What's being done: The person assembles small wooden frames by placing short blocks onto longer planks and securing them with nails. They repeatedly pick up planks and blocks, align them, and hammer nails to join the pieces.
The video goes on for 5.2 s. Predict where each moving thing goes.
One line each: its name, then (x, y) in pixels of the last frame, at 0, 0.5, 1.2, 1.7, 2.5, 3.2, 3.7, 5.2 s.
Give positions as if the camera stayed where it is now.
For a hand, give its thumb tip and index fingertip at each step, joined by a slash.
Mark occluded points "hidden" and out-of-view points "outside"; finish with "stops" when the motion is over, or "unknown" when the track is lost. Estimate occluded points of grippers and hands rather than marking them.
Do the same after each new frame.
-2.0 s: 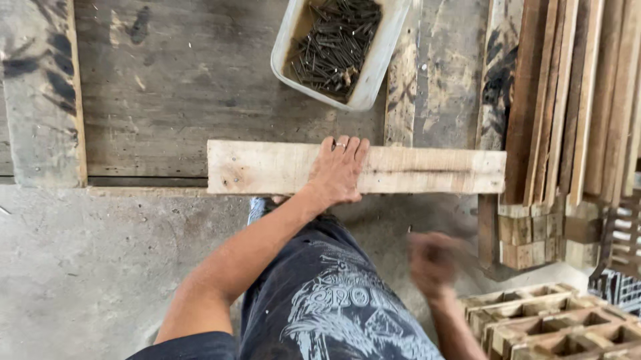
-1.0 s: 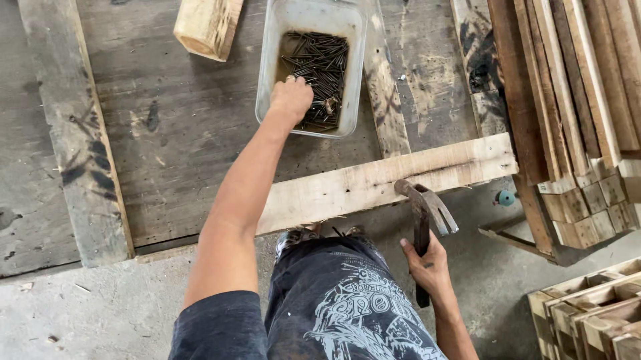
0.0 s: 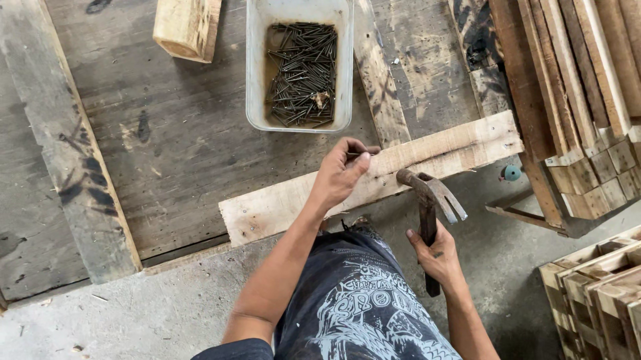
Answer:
claw hammer: (428, 215) (429, 217) (426, 200) (436, 198) (557, 245) (443, 216) (413, 198) hidden
pale plank with blocks attached: (373, 177) (373, 177) (373, 177) (372, 178) (377, 176) (373, 182) (371, 178) outside
steel nail: (362, 154) (376, 166) (379, 167) (379, 166) (379, 166) hidden hidden hidden
left hand: (369, 159)/(368, 152) (374, 170)/(374, 163) (374, 171)/(380, 162) (360, 214)/(337, 159) (359, 214)/(339, 159) (361, 218)/(341, 164) (356, 215)/(336, 159) outside
right hand: (409, 231)/(419, 235) (414, 233)/(422, 227) (420, 227)/(431, 226) (425, 228)/(432, 221) (573, 252)/(576, 244) (428, 227)/(436, 225) (426, 223)/(423, 221) unknown

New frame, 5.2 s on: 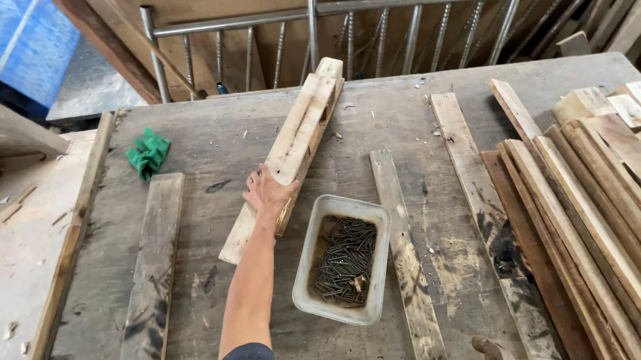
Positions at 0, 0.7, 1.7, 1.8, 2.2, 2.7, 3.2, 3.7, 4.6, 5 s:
claw hammer: hidden outside (539, 331) stops
pale plank with blocks attached: (285, 160) (285, 163) hidden hidden hidden hidden hidden hidden (266, 246) (266, 246)
yellowish wooden block: hidden hidden outside outside outside outside outside outside outside (447, 352)
left hand: (297, 185)/(259, 162) (287, 191)/(256, 168) outside outside outside outside outside outside outside outside

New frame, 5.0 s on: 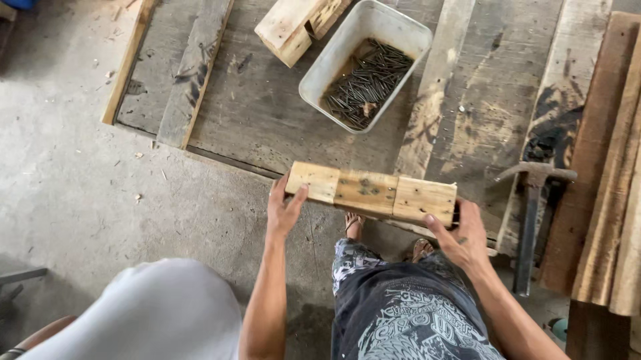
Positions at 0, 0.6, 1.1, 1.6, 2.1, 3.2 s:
pale wooden block: (314, 183) (297, 162) (282, 157) (276, 146) stops
brown wooden block with dark stain: (366, 192) (362, 190) (368, 191) (370, 193) (352, 190) (371, 203)
yellowish wooden block: (425, 202) (417, 204) (464, 219) (479, 223) (488, 240) (499, 246)
left hand: (307, 189)/(295, 173) (313, 210)/(302, 153) (362, 209)/(385, 175) (368, 199)/(393, 175) (345, 219)/(365, 174) (350, 228)/(369, 181)
right hand: (430, 220)/(455, 202) (418, 231)/(431, 185) (452, 242)/(493, 207) (466, 247)/(509, 213) (499, 266)/(511, 223) (520, 283)/(580, 282)

